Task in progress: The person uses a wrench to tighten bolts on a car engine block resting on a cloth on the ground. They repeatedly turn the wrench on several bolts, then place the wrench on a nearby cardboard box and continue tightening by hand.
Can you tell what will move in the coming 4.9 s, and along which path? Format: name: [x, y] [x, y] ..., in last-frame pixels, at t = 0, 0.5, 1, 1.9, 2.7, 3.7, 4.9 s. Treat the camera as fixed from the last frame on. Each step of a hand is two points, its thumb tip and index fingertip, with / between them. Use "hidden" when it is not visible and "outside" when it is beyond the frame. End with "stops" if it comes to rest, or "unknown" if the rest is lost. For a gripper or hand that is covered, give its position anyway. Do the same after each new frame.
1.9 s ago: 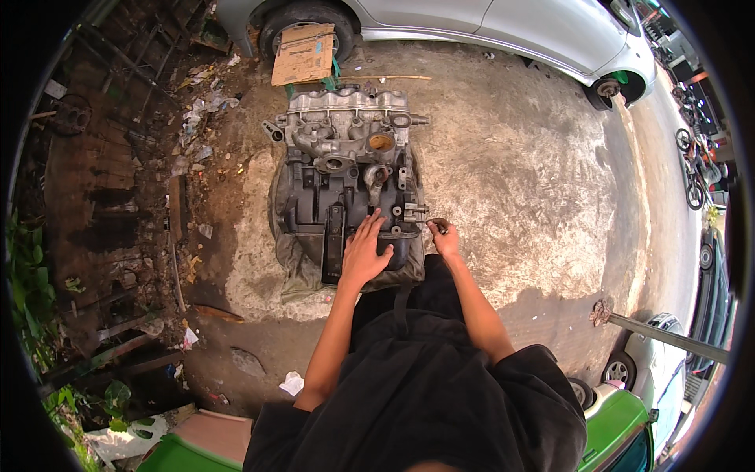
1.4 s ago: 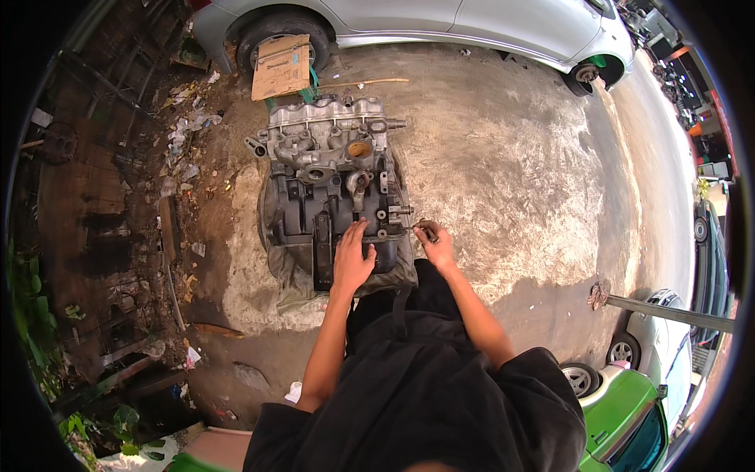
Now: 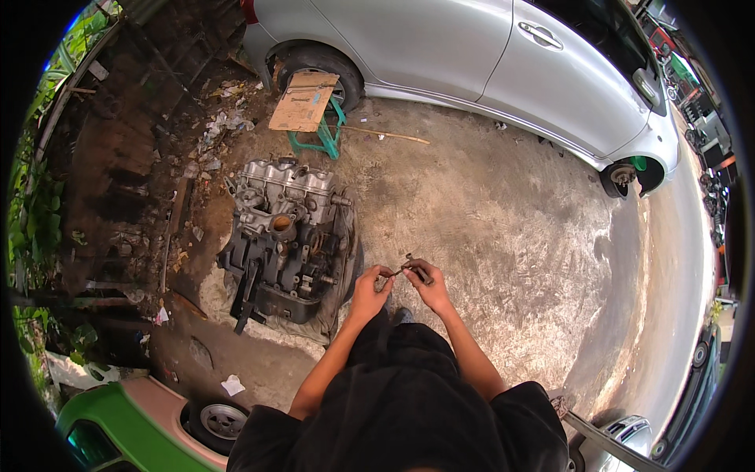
small metal wrench: [419, 270] [426, 203] [419, 142] [363, 98] [315, 98] [310, 109] [374, 73]
dark metal bolt: [395, 273] [403, 207] [390, 149] [339, 114] [297, 115] [299, 120] [368, 110]
left hand: [392, 279]/[390, 274] [404, 209]/[402, 210] [387, 144]/[390, 148] [337, 110]/[339, 113] [301, 112]/[299, 116] [302, 118]/[300, 123] [365, 105]/[368, 105]
right hand: [404, 271]/[405, 268] [414, 203]/[413, 203] [410, 136]/[406, 145] [354, 97]/[354, 106] [310, 101]/[311, 104] [310, 112]/[307, 109] [369, 75]/[367, 78]

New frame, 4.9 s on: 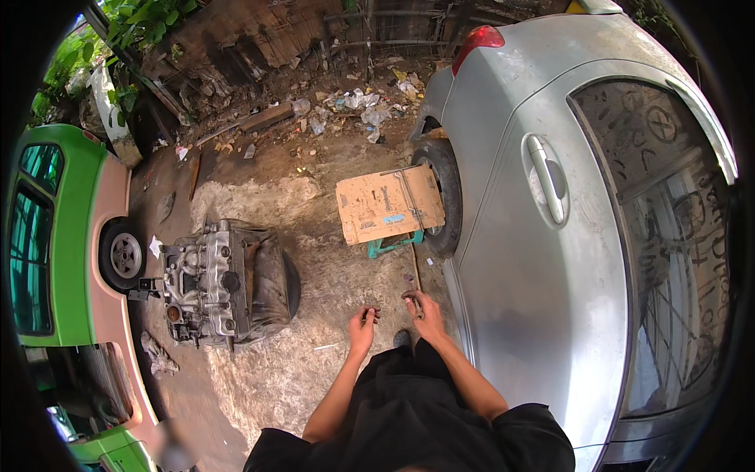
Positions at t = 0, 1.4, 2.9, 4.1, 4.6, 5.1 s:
small metal wrench: [415, 304] [281, 397] [203, 356] [202, 347] stops
dark metal bolt: [367, 314] [249, 359] [169, 316] stops
left hand: [370, 309]/[376, 309] [252, 360]/[257, 364] [171, 320]/[174, 324] [173, 322]/[177, 323] stops
right hand: [406, 301]/[406, 297] [279, 392]/[280, 387] [205, 360]/[204, 356] [201, 346]/[205, 347] stops

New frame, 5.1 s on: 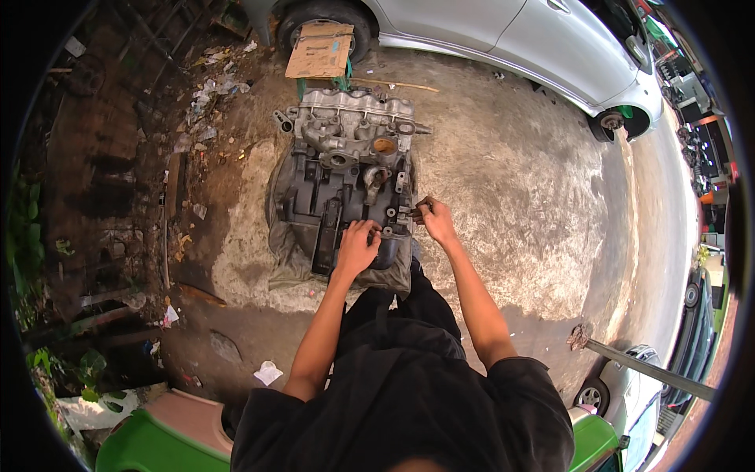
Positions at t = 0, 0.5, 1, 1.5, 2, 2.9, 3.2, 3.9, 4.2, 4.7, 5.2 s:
small metal wrench: [416, 210] [415, 214] [415, 218] [409, 221] [403, 221] [412, 226] [411, 229] [420, 225] [418, 216] [417, 202] [417, 202]
right hand: [421, 205]/[417, 207] [416, 218]/[415, 214] [416, 217]/[414, 217] [407, 211]/[403, 215] [403, 217]/[400, 218] [409, 223]/[408, 229] [406, 227]/[404, 239] [416, 227]/[416, 230] [419, 217]/[422, 224] [414, 203]/[418, 202] [416, 198]/[414, 199]

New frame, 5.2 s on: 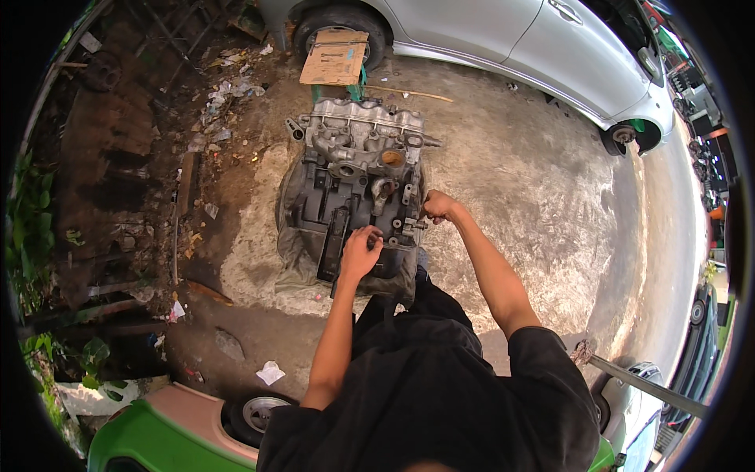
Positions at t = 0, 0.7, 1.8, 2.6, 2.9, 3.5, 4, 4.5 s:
small metal wrench: [425, 214] [419, 222] [425, 220] [417, 232] [415, 239] [435, 224] [429, 214] [427, 208]
right hand: [423, 210]/[421, 210] [421, 224]/[425, 226] [423, 216]/[423, 223] [413, 237]/[418, 238] [412, 239]/[415, 241] [435, 222]/[433, 225] [432, 202]/[433, 216] [424, 192]/[425, 204]

